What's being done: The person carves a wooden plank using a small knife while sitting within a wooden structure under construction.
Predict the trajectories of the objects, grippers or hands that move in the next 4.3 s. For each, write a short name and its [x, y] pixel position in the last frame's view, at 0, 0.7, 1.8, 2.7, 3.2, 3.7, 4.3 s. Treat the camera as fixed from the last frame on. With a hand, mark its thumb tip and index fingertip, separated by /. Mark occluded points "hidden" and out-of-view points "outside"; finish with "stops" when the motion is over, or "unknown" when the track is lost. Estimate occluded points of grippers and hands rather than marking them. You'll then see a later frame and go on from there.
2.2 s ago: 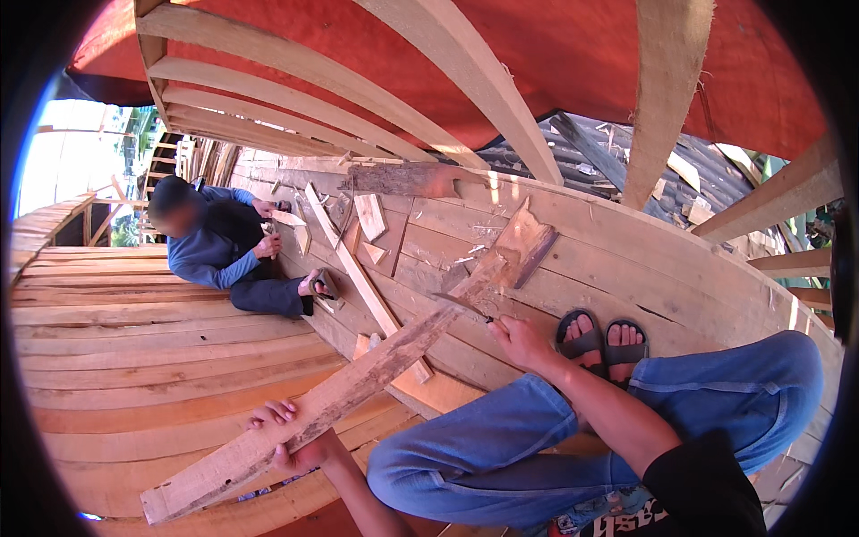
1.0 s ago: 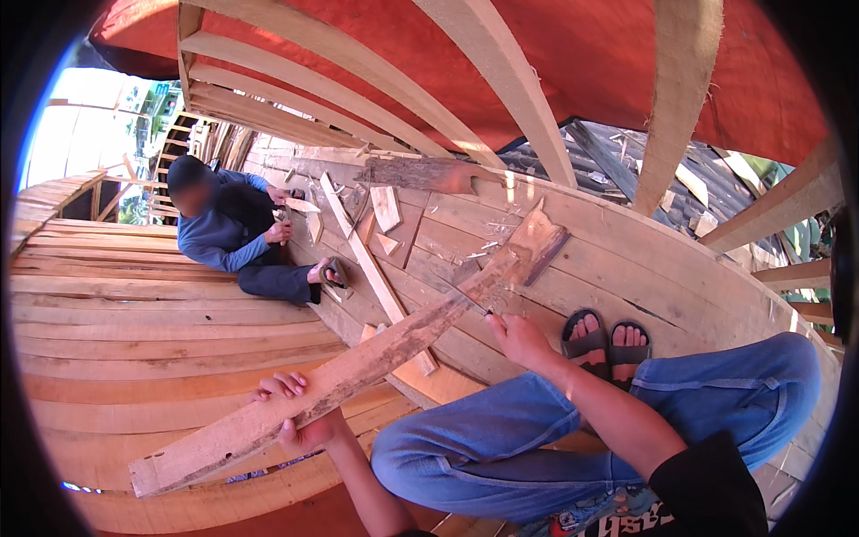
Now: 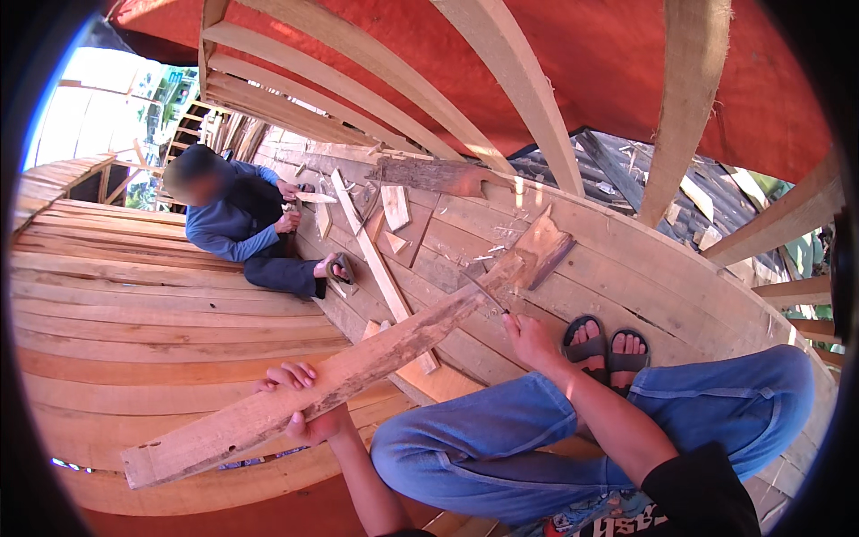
small curved knife: [499, 306] [489, 311] [521, 290] [513, 293] [516, 290] [520, 286] [516, 292]
right hand: [502, 321]/[514, 333] [507, 315]/[517, 327] [522, 304]/[529, 315] [522, 303]/[530, 313] [523, 299]/[531, 310] stops

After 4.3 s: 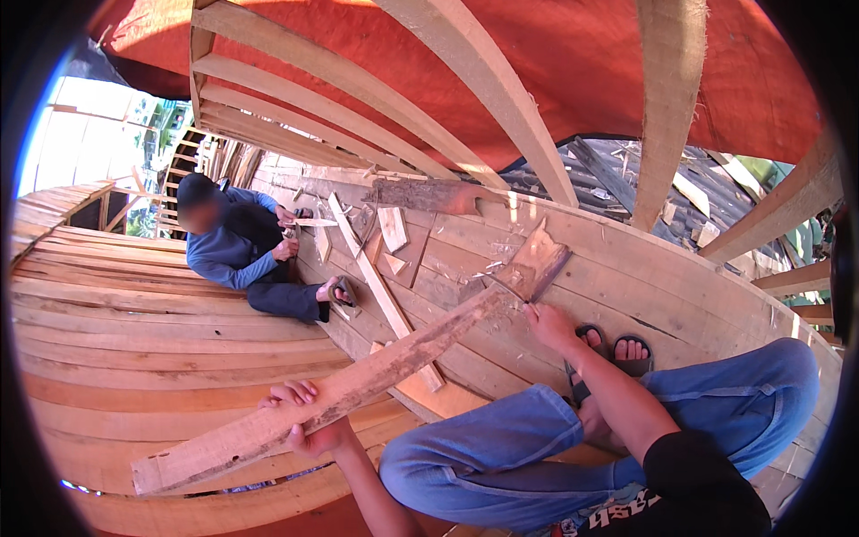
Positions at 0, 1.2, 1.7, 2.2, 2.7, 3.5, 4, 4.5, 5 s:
long tapered wooden plank: [344, 389] [292, 416] [298, 413] [294, 411] [286, 416] [271, 408] [271, 362] [302, 374] [339, 358]
small curved knife: [522, 301] [537, 293] [540, 294] [544, 287] [545, 283] [533, 284] [498, 310] [464, 338] [544, 266]
left hand: [296, 425]/[276, 399] [318, 415]/[292, 393] [311, 418]/[285, 396] [309, 420]/[282, 394] [312, 414]/[286, 392] [324, 397]/[295, 377] [287, 353]/[276, 347] [287, 385]/[264, 356] [274, 376]/[264, 349]
right hand: [530, 304]/[537, 315] [539, 298]/[549, 306] [535, 302]/[548, 303] [542, 299]/[554, 300] [543, 292]/[555, 296] [532, 294]/[546, 296] [505, 321]/[513, 326] [480, 352]/[486, 344] [544, 267]/[548, 275]

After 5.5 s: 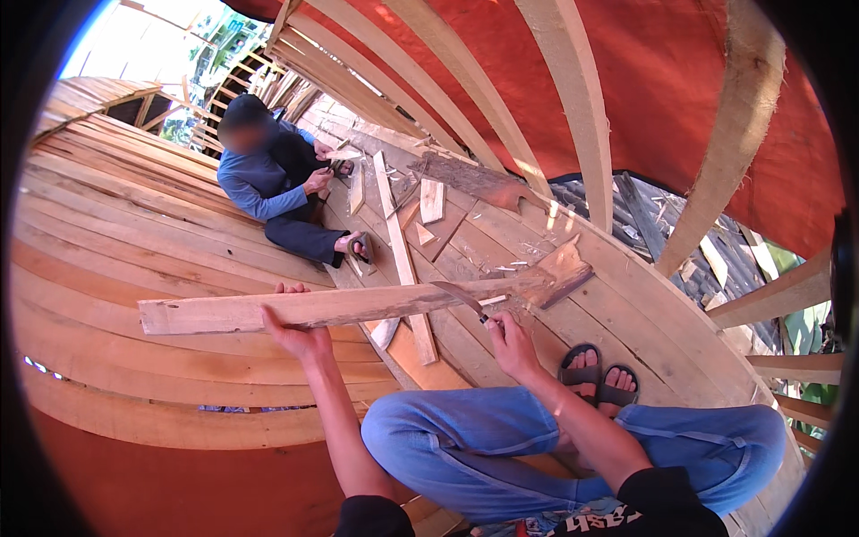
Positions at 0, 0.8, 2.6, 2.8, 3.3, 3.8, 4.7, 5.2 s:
long tapered wooden plank: [338, 306] [336, 304] [326, 308] [330, 306] [335, 307] [332, 309] [337, 313] [353, 295]
small curved knife: [479, 311] [454, 311] [435, 301] [502, 302] [487, 301] [466, 305] [479, 304] [532, 290]
right hand: [492, 323]/[496, 321] [459, 333]/[467, 332] [450, 323]/[462, 326] [497, 318]/[505, 323] [489, 318]/[496, 322] [479, 324]/[489, 329] [495, 318]/[500, 326] [514, 313]/[517, 320]

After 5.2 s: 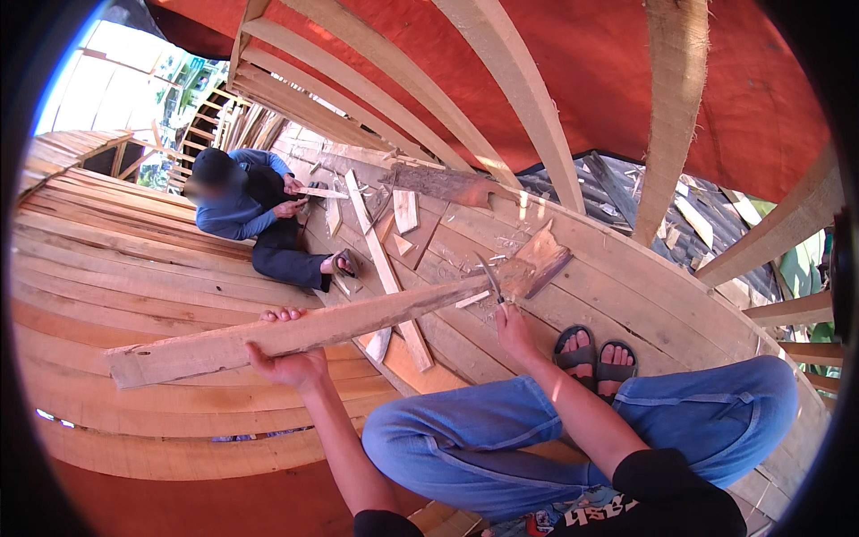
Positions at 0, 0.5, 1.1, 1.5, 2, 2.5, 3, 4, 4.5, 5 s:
long tapered wooden plank: [322, 326] [315, 336] [313, 342] [311, 342] [316, 340] [318, 337] [315, 341] [308, 342] stops
small curved knife: [498, 293] [494, 297] [458, 307] [469, 304] [497, 299] [509, 298] [488, 301] [501, 299] [473, 305] [429, 328]
right hand: [484, 318]/[490, 324] [489, 310]/[498, 316] [471, 318]/[480, 324] [477, 318]/[483, 325] [496, 312]/[502, 323] [504, 309]/[509, 319] [495, 312]/[500, 323] [501, 311]/[507, 321] [468, 322]/[478, 333] [434, 345]/[447, 352]

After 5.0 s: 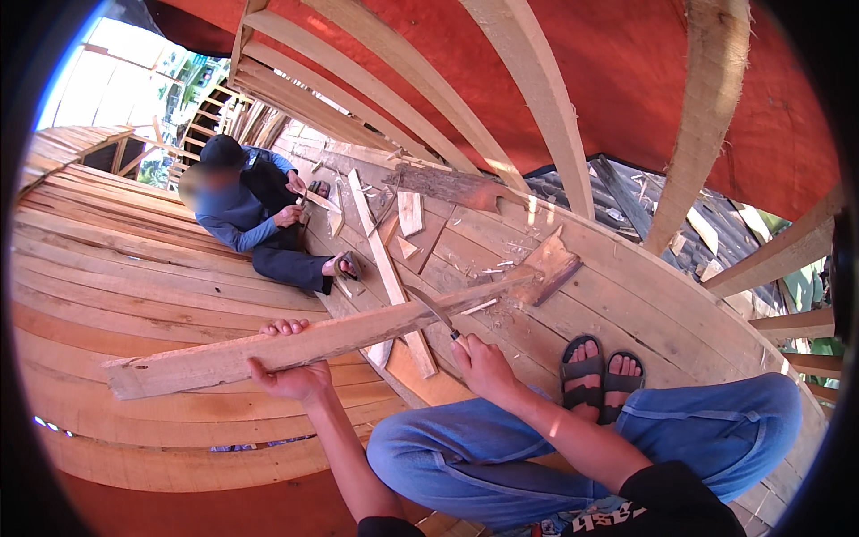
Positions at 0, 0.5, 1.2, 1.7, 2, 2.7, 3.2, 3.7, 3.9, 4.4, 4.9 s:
small curved knife: [450, 326] [439, 321] [485, 307] [453, 318] [495, 310] [519, 301] [504, 301] [493, 305] [521, 299] [499, 301] [500, 302]
right hand: [454, 345]/[467, 352] [452, 338]/[464, 345] [485, 326]/[494, 335] [463, 337]/[474, 345] [490, 327]/[498, 338] [510, 313]/[516, 325] [504, 317]/[511, 328] [506, 317]/[512, 325] [516, 311]/[523, 323] [503, 314]/[509, 324] [513, 311]/[518, 322]

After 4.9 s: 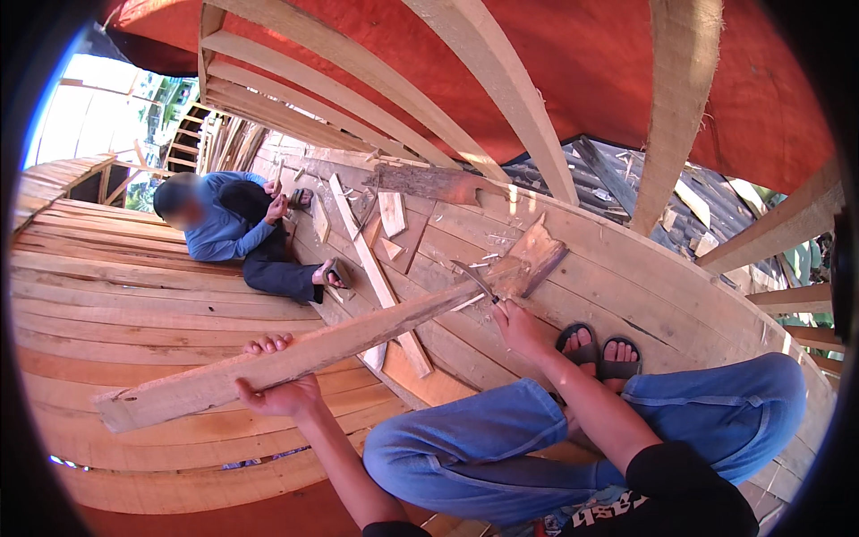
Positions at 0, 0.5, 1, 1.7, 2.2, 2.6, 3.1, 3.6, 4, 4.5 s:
long tapered wooden plank: [310, 353] [310, 346] [307, 347] [308, 349] [306, 351] [313, 342] [282, 319] [328, 201] [381, 182] [405, 193]
small curved knife: [490, 294] [528, 286] [513, 285] [522, 282] [502, 290] [486, 297] [533, 177] [562, 130] [617, 167] [575, 220]
left hand: [236, 379]/[255, 351] [236, 376]/[255, 347] [235, 377]/[256, 346] [237, 379]/[256, 349] [235, 378]/[254, 348] [234, 366]/[253, 340] [218, 333]/[234, 309] [237, 201]/[287, 161] [297, 175]/[351, 139] [314, 183]/[367, 149]
right hand: [504, 303]/[510, 313] [518, 298]/[524, 311] [513, 299]/[518, 310] [519, 296]/[527, 308] [508, 301]/[515, 310] [488, 312]/[500, 323] [514, 218]/[541, 226] [576, 185]/[627, 174] [648, 180]/[663, 186] [622, 247]/[636, 214]

